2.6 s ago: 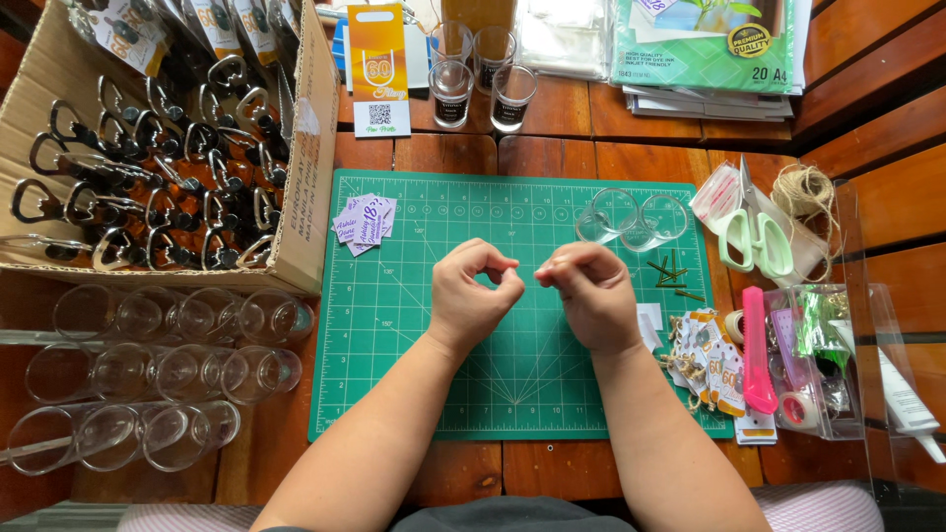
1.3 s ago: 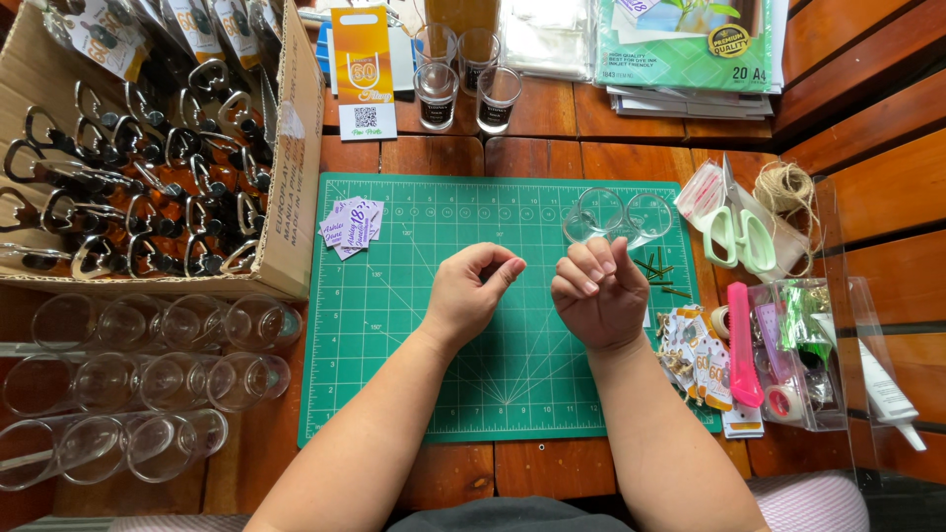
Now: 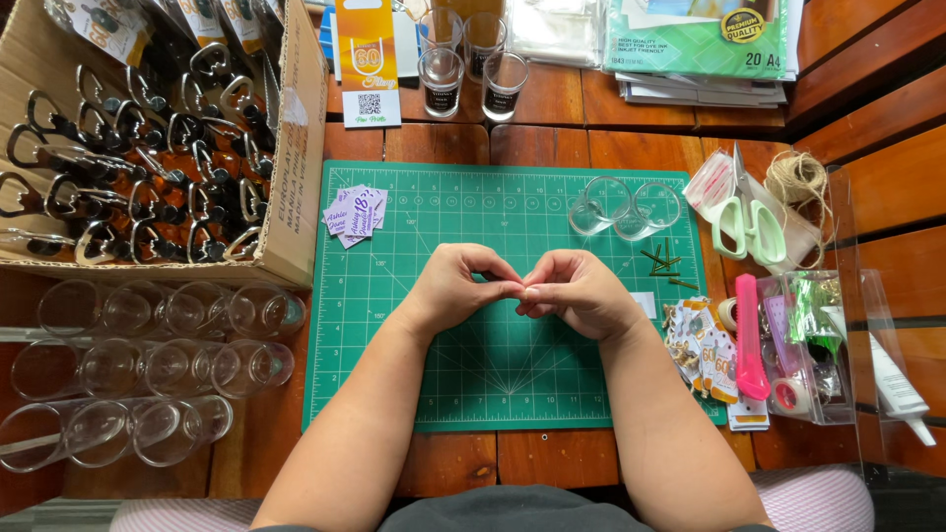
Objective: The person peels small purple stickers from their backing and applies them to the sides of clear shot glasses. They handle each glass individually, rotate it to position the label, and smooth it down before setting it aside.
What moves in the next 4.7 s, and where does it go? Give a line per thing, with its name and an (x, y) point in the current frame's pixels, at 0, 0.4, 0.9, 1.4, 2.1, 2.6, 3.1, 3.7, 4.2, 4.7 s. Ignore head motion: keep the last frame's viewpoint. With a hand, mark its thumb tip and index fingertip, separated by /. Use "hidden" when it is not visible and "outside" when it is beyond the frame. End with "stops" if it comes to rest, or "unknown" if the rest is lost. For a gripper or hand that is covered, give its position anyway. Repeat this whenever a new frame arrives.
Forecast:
purple-lettered sticker: hidden hidden hidden hidden hidden hidden (359, 207) (529, 282) (531, 265) (539, 259)
left hand: (525, 290)/(521, 279) (518, 304)/(518, 294) (522, 290)/(518, 281) (488, 231)/(492, 271) (389, 228)/(332, 198) (368, 229)/(357, 214) (371, 231)/(355, 202) (517, 294)/(510, 288) (512, 262)/(510, 262) (517, 264)/(517, 256)
right hand: (527, 292)/(529, 285) (522, 304)/(527, 293) (523, 290)/(528, 274) (646, 239)/(609, 259) (609, 303)/(599, 327) (632, 299)/(613, 326) (627, 302)/(609, 328) (527, 278)/(525, 246) (520, 265)/(527, 249) (524, 256)/(526, 247)

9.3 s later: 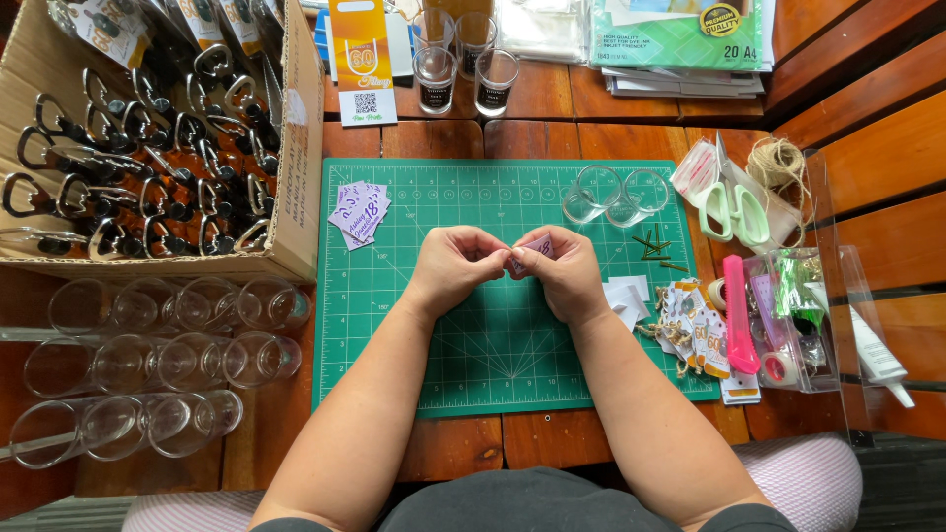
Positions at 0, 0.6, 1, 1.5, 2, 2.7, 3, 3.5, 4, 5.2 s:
purple-lettered sticker: (532, 250) (532, 250) (533, 251) (532, 251) (531, 253) (509, 233) (509, 226) (493, 226) stops

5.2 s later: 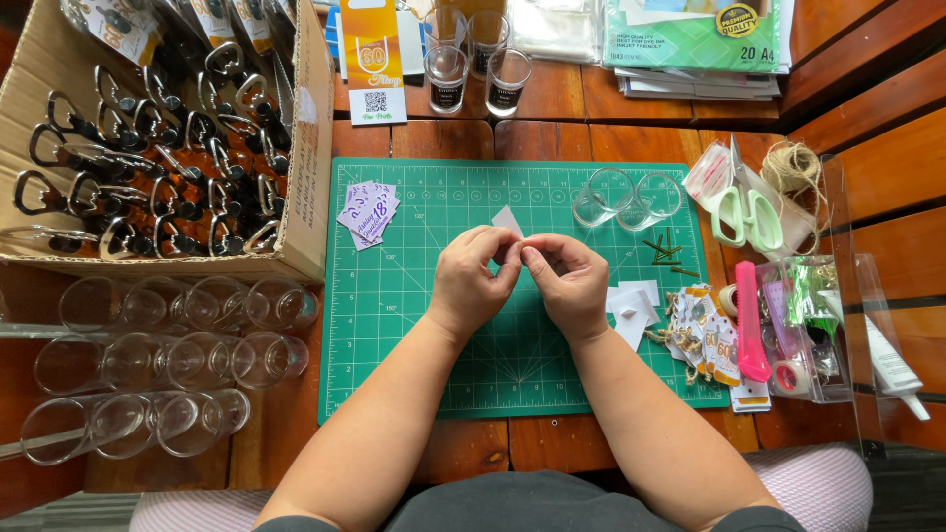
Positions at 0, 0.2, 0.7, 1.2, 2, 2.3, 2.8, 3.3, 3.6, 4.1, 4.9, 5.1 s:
purple-lettered sticker: (507, 225) (507, 224) (507, 226) (526, 237) (609, 246) (672, 256) (660, 258) (640, 254) (633, 256) (573, 245) stops
white sticker backing paper: hidden hidden hidden hidden (594, 249) (588, 260) (593, 269) (599, 280) (603, 288) hidden hidden hidden
left hand: (519, 243)/(522, 246) (520, 243)/(521, 246) (520, 244)/(521, 251) (515, 241)/(518, 242) (598, 240)/(598, 238) (576, 244)/(576, 248) (684, 297)/(660, 284) (641, 273)/(629, 286) (620, 270)/(611, 279) (560, 260)/(551, 264) (555, 266)/(546, 268) (563, 269)/(552, 269)
right hand: (524, 248)/(526, 240) (525, 248)/(527, 240) (529, 245)/(529, 242) (544, 236)/(539, 237) (632, 246)/(624, 246) (714, 258)/(706, 259) (679, 260)/(675, 262) (665, 255)/(661, 259) (701, 265)/(669, 259) (609, 262)/(585, 251) (590, 264)/(570, 261) (589, 262)/(577, 259)

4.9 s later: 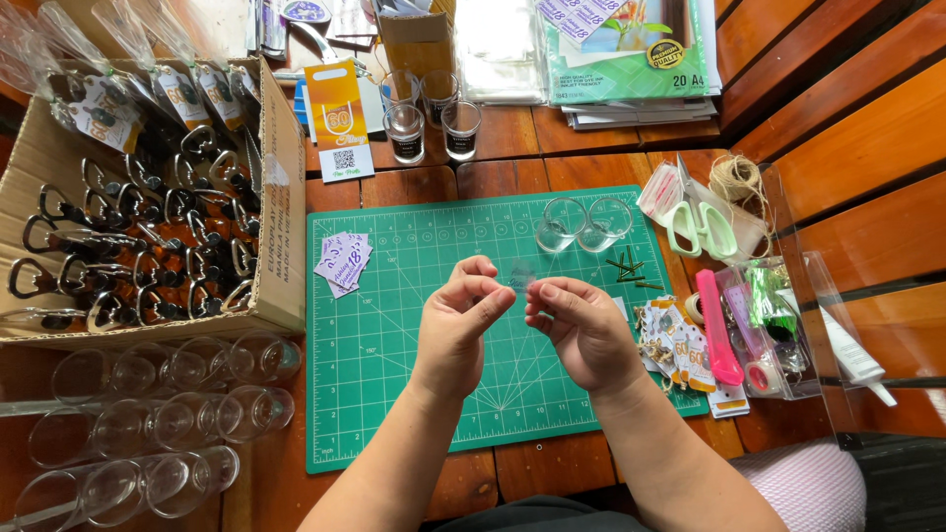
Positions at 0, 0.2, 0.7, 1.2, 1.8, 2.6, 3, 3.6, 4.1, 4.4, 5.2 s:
purple-lettered sticker: (523, 275) (529, 277) (614, 262) (648, 274) (521, 263) (476, 250) (476, 246) stops
clear shot glass: (559, 225) (559, 225) (559, 225) (542, 219) (487, 280) (469, 246) (472, 242) stops
left hand: (510, 293)/(503, 296) (518, 295)/(508, 296) (504, 253)/(498, 263) (562, 237)/(537, 190) (500, 267)/(467, 278) (459, 256)/(467, 241) (454, 243)/(465, 246) (461, 244)/(460, 243) stops
right hand: (548, 287)/(530, 287) (547, 286)/(537, 284) (599, 282)/(605, 278) (676, 290)/(683, 287) (537, 273)/(539, 273) (501, 248)/(505, 247) (505, 248)/(508, 248) (498, 247)/(502, 249) (491, 241)/(497, 244) stops

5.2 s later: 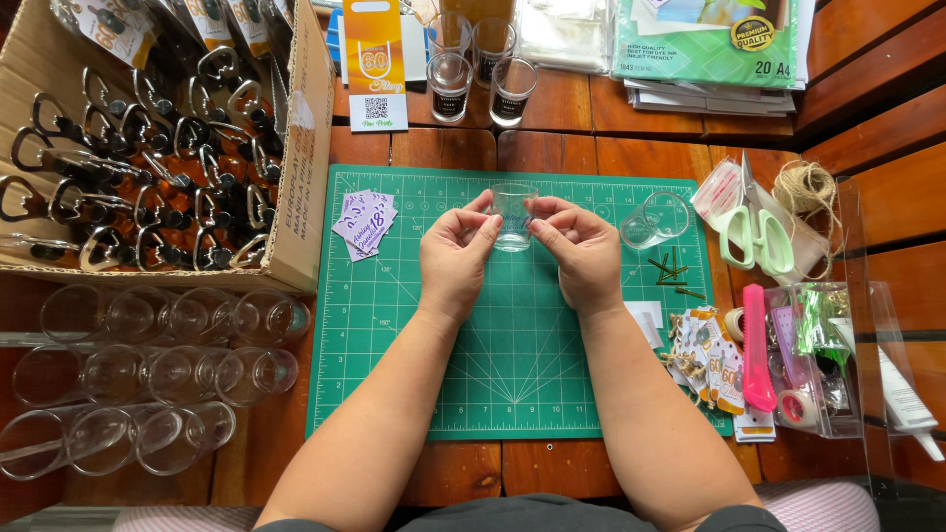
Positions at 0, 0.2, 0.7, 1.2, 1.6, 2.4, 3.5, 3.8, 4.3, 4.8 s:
purple-lettered sticker: (513, 220) (514, 221) (515, 220) (516, 220) (515, 220) (515, 219) (513, 222) (525, 230) (514, 232) (517, 244)
clear shot glass: (511, 217) (512, 218) (513, 219) (514, 219) (514, 219) (514, 219) (513, 222) (523, 228) (514, 230) (517, 246)
right hand: (530, 223)/(542, 229) (531, 221)/(541, 228) (530, 222)/(540, 228) (531, 221)/(539, 228) (530, 223)/(539, 228) (528, 223)/(538, 231) (543, 225)/(550, 213) (551, 221)/(550, 184) (551, 222)/(533, 191) (554, 229)/(525, 204)

